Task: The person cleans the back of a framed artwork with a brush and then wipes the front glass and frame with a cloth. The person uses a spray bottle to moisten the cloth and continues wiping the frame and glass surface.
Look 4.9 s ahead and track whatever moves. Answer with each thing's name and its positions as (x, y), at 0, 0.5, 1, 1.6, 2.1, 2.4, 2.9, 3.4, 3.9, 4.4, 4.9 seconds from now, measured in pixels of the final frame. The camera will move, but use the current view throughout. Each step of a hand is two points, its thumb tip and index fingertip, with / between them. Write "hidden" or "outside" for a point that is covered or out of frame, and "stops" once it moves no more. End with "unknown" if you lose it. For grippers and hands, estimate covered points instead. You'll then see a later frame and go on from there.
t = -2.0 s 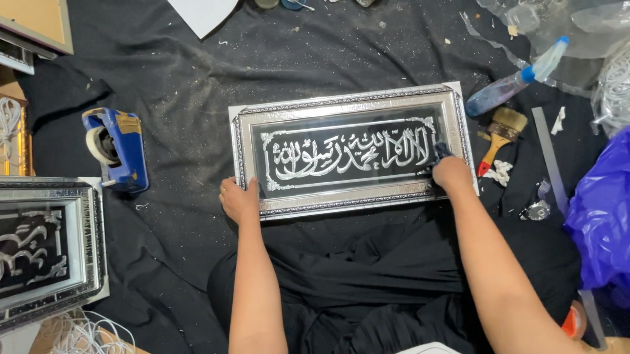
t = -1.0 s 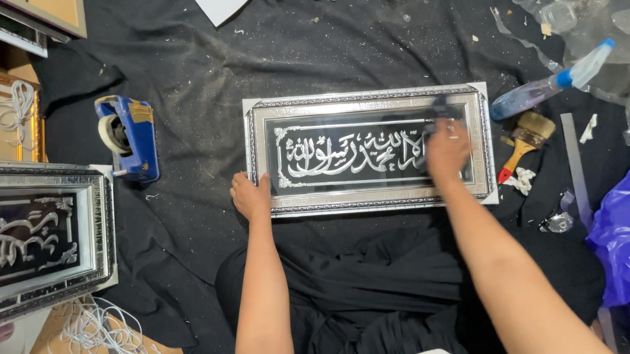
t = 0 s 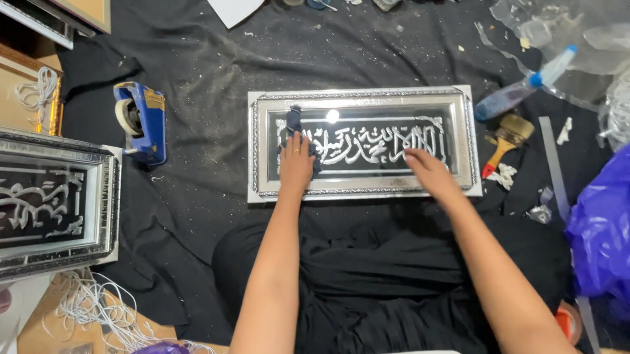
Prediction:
dark wiping cloth: (295, 133) (318, 170) (332, 162) (328, 162) (378, 148) (274, 156) (436, 165) (274, 137) (431, 150) (278, 120) (341, 123)
left hand: (310, 154)/(303, 136) (317, 174)/(314, 163) (361, 175)/(344, 154) (356, 165)/(335, 152) (393, 164)/(387, 144) (299, 156)/(278, 145) (463, 183)/(463, 159) (302, 140)/(279, 125) (452, 169)/(450, 142) (291, 129)/(275, 109) (358, 134)/(348, 118)
right hand: (405, 155)/(405, 147) (432, 160)/(424, 152) (412, 166)/(410, 164) (421, 152)/(417, 149) (471, 139)/(457, 140) (480, 136)/(463, 136) (499, 146)/(481, 143) (488, 142)/(468, 141) (486, 142)/(466, 142) (481, 141)/(460, 141) (480, 139)/(459, 139)

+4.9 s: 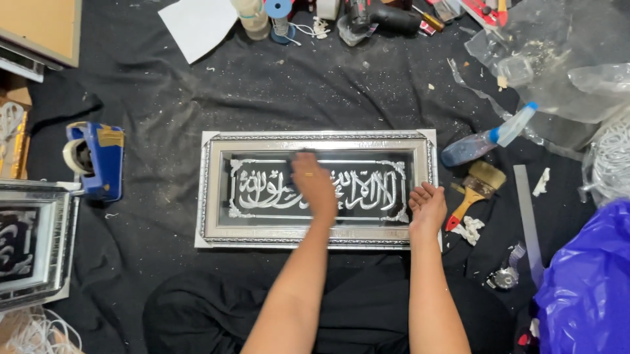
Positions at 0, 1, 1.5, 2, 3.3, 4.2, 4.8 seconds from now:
dark wiping cloth: (302, 159) (381, 184) (362, 214) (339, 193) (299, 184) (279, 208) (256, 209)
left hand: (322, 171)/(309, 154) (386, 200)/(397, 182) (366, 229)/(374, 208) (357, 215)/(359, 191) (316, 205)/(308, 180) (294, 230)/(290, 202) (275, 229)/(271, 204)
right hand: (443, 187)/(423, 184) (447, 187)/(428, 183) (429, 181)/(413, 180) (409, 183)/(399, 182) (396, 186)/(385, 189) (386, 188)/(377, 190) (382, 191)/(376, 192)

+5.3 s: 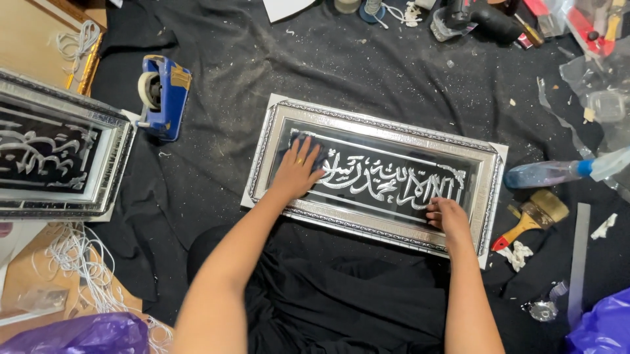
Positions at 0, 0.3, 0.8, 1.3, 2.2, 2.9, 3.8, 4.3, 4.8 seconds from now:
dark wiping cloth: (307, 153) (286, 178) (298, 138) (421, 159) (295, 150) (449, 206) (329, 183) (443, 215) (365, 202)
left hand: (325, 171)/(317, 148) (311, 197)/(298, 171) (331, 143)/(305, 123) (455, 183)/(432, 154) (313, 163)/(297, 142) (457, 236)/(458, 206) (357, 197)/(333, 178) (458, 249)/(462, 223) (370, 229)/(377, 201)
right hand: (442, 200)/(434, 198) (447, 199)/(438, 196) (449, 198)/(441, 196) (484, 200)/(473, 195) (481, 201)/(472, 198) (498, 210)/(487, 204) (497, 204)/(483, 197) stops

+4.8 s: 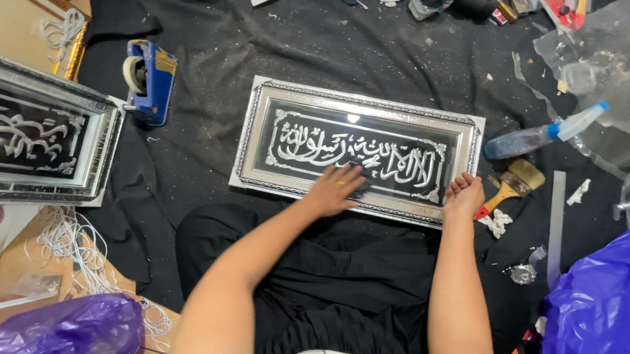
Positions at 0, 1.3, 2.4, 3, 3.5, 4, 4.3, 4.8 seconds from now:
dark wiping cloth: (351, 179) (377, 126) (368, 174) (330, 163) (424, 197) (291, 159) (286, 145) (439, 173)
left hand: (358, 206)/(363, 178) (407, 143)/(384, 120) (382, 205)/(383, 175) (369, 188)/(339, 158) (430, 224)/(436, 199) (300, 181)/(300, 155) (321, 165)/(295, 141) (446, 200)/(454, 175)

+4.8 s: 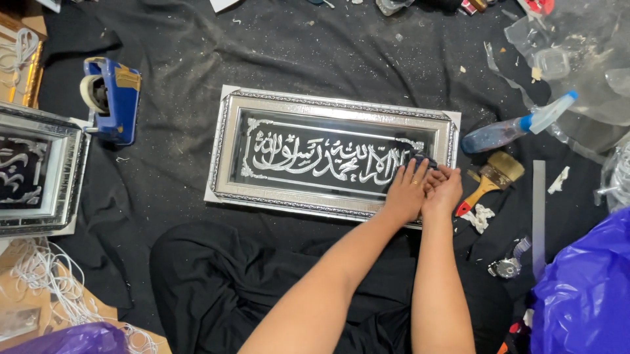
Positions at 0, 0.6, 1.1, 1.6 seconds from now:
dark wiping cloth: (417, 167) (254, 131) (388, 145) (336, 131)
left hand: (427, 195)/(433, 169) (278, 143)/(261, 124) (412, 169)/(398, 142) (349, 154)/(349, 129)

